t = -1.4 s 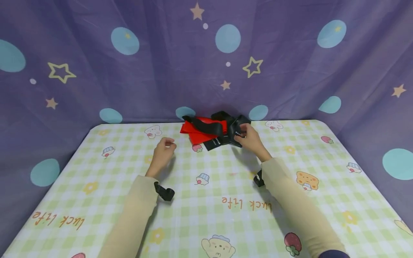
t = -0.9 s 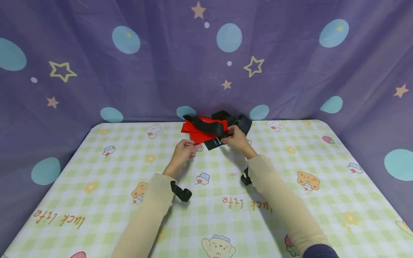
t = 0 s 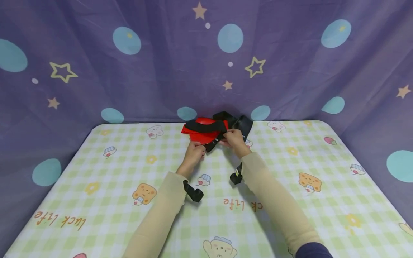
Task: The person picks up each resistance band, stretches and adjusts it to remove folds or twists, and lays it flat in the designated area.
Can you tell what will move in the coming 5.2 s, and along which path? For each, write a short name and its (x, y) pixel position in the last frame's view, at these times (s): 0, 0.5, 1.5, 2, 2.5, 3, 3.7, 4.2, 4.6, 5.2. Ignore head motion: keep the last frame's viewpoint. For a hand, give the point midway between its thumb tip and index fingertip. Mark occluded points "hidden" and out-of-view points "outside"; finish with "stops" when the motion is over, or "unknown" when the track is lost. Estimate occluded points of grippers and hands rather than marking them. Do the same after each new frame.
black resistance band: (214, 129) (212, 131) (213, 133) (216, 141) (214, 147) (215, 153) (201, 162) (184, 172) (170, 179) (168, 187)
left hand: (198, 146) (196, 142) (191, 148) (189, 158) (190, 168) (194, 179) (180, 194) (161, 213) (155, 229) (154, 237)
right hand: (219, 133) (212, 135) (222, 128) (229, 126) (231, 124) (229, 124) (214, 130) (193, 130) (178, 135) (173, 142)

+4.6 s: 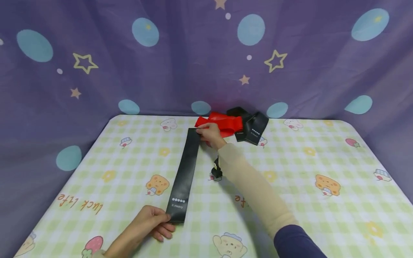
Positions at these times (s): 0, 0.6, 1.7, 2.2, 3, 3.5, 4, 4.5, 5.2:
black resistance band: (185, 173) (182, 180) (178, 178) (178, 178) (177, 174) stops
black resistance band: (256, 125) (256, 125) (256, 125) (256, 125) (256, 125) (259, 117) (257, 120) (259, 118) (256, 121)
left hand: (168, 220) (166, 228) (158, 225) (157, 213) (186, 158) (206, 148) (225, 144) (234, 140) (243, 140)
right hand: (192, 130) (187, 136) (186, 133) (197, 132) (223, 133) (243, 134) (247, 140) (249, 139) (245, 143)

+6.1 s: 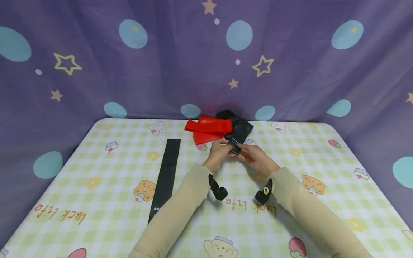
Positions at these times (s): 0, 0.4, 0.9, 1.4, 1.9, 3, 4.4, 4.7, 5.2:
black resistance band: (241, 133) (240, 136) (242, 142) (240, 149) (238, 156) (209, 169) (185, 182) stops
left hand: (226, 145) (225, 150) (223, 161) (221, 173) (214, 185) (192, 210) (174, 229) stops
right hand: (233, 145) (236, 137) (244, 132) (246, 127) (250, 123) (211, 128) (181, 141) (183, 142) (185, 141)

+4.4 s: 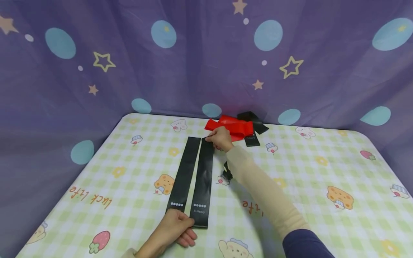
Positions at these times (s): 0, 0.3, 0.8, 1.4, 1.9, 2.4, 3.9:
black resistance band: (204, 180) (203, 180) (204, 181) (205, 180) (212, 182) stops
red resistance band: (230, 133) (230, 133) (230, 133) (230, 133) (230, 133) (231, 125) (240, 110)
left hand: (191, 225) (191, 225) (189, 225) (188, 214) (196, 199) (202, 167) (244, 118)
right hand: (202, 139) (203, 140) (206, 140) (213, 136) (214, 139) (216, 140) (248, 102)

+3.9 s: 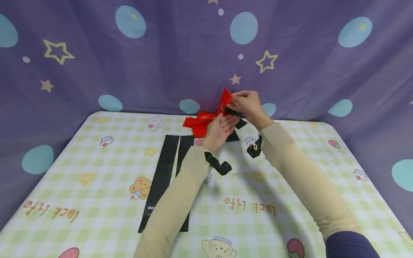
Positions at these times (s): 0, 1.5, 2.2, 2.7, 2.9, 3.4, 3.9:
red resistance band: (219, 110) (226, 123) (230, 128) (230, 135) (229, 139) (226, 146) (225, 155)
left hand: (223, 114) (217, 119) (214, 120) (213, 119) (212, 119) (209, 117) (206, 117)
right hand: (226, 97) (225, 129) (223, 143) (222, 158) (222, 162) (220, 176) (217, 196)

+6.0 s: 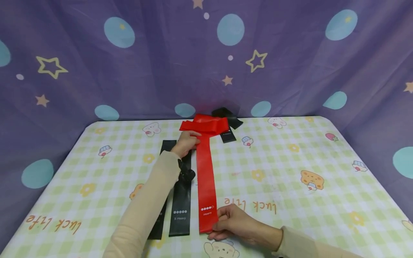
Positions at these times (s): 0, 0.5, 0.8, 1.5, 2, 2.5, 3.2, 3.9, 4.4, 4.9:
red resistance band: (205, 127) (205, 127) (205, 127) (205, 127) (205, 127) (205, 127) (205, 127) (200, 127) (196, 126) (195, 129)
left hand: (196, 137) (195, 138) (196, 139) (194, 139) (193, 140) (189, 139) (182, 136) stops
right hand: (205, 224) (202, 226) (205, 230) (205, 236) (207, 240) (216, 218) (213, 172) (195, 136) (190, 136) (194, 130)

